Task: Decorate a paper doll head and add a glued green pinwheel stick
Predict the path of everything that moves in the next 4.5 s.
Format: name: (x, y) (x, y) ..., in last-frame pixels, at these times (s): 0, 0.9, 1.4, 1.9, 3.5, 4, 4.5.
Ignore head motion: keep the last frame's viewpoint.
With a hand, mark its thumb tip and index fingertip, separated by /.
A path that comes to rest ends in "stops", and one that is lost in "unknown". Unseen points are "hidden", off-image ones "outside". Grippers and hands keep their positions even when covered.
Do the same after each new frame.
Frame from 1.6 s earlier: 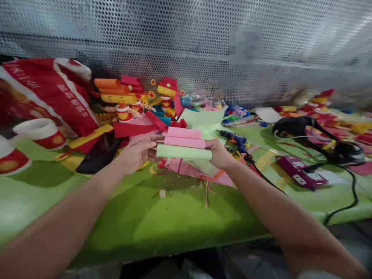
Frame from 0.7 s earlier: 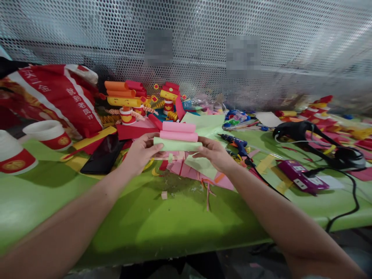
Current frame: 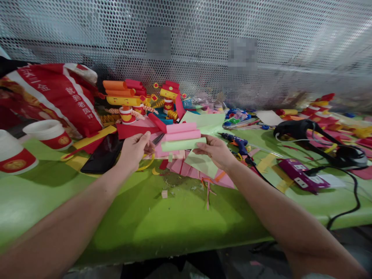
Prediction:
pink and green paper-roll doll head: (182, 136) (174, 147) (172, 149) (186, 121) (136, 107) (145, 114) (148, 117)
left hand: (151, 134)/(150, 146) (153, 141)/(148, 156) (159, 147)/(149, 160) (155, 138)/(153, 146) (136, 126)/(136, 127) (138, 130)/(139, 132) (142, 132)/(142, 133)
right hand: (194, 144)/(194, 137) (193, 147)/(195, 146) (192, 149)/(191, 149) (213, 131)/(208, 134) (175, 123)/(174, 123) unknown

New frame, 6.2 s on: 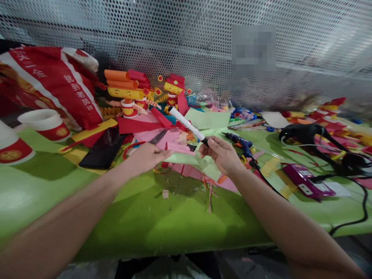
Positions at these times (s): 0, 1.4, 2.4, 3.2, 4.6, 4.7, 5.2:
white marker pen: (188, 125) (222, 157) (223, 156) (218, 149) (216, 156) stops
black marker cap: (206, 142) (190, 165) (187, 168) (195, 200) (196, 203) stops
left hand: (174, 155)/(157, 167) (191, 166)/(183, 179) (199, 173)/(184, 189) (187, 196)/(190, 194) stops
right hand: (209, 141)/(204, 143) (195, 167)/(188, 162) (195, 163)/(196, 170) (197, 149)/(198, 153) (191, 161)/(198, 165) (190, 162)/(198, 165) (189, 164)/(196, 166)

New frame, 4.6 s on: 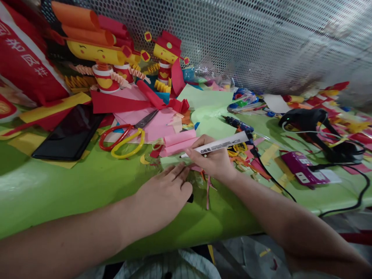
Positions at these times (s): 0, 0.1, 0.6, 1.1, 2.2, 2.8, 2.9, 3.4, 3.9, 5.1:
pink and green paper-roll doll head: (179, 147) (179, 147) (179, 148) (179, 148) (181, 147) (182, 146) (182, 146) (186, 147) stops
white marker pen: (218, 146) (217, 146) (217, 147) (216, 148) (216, 146) (216, 144) (217, 144) (264, 124) (237, 144) (232, 145)
right hand: (186, 151)/(195, 155) (185, 152)/(194, 156) (184, 155)/(193, 157) (183, 155)/(191, 157) (187, 151)/(195, 155) (188, 150)/(197, 154) (189, 149)/(198, 154) (215, 129)/(225, 137) (203, 147)/(211, 151) (199, 147)/(207, 151)

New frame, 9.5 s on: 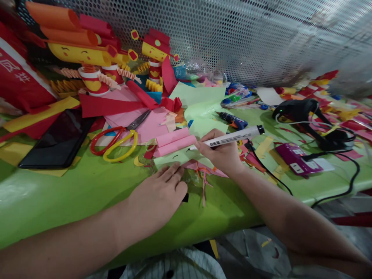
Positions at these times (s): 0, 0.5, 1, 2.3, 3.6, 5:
white marker pen: (227, 139) (229, 138) (230, 137) (227, 139) (210, 154) (211, 155)
right hand: (194, 143)/(204, 148) (195, 142)/(204, 147) (196, 142)/(205, 147) (196, 143)/(205, 148) (178, 160)/(184, 158) (179, 160)/(186, 159)

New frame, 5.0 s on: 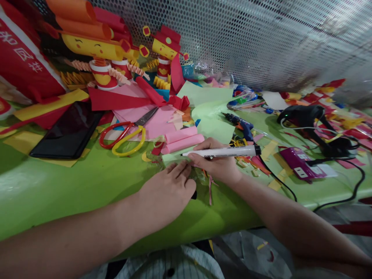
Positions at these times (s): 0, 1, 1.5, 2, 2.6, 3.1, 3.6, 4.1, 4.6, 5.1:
white marker pen: (221, 153) (220, 153) (218, 154) (252, 137) (237, 138) (237, 138) (237, 138) (242, 139) (249, 140) (247, 146)
black marker cap: (194, 195) (194, 195) (195, 195) (193, 195) (194, 195) (194, 195) (193, 195) (194, 196) (194, 196) (183, 165)
left hand: (186, 189)/(186, 186) (186, 189)/(186, 186) (185, 189)/(185, 186) (185, 189)/(186, 185) (186, 187)/(188, 185) (185, 188)/(186, 186) (185, 188)/(186, 186) (186, 188)/(186, 186) (189, 187)/(187, 186) (183, 168)/(174, 165)
right hand: (188, 157)/(195, 156) (188, 157)/(194, 155) (186, 157)/(191, 155) (213, 138)/(220, 142) (205, 141)/(212, 145) (204, 141)/(212, 145) (205, 141)/(212, 145) (206, 141)/(214, 143) (216, 134)/(221, 132) (217, 150)/(216, 144)

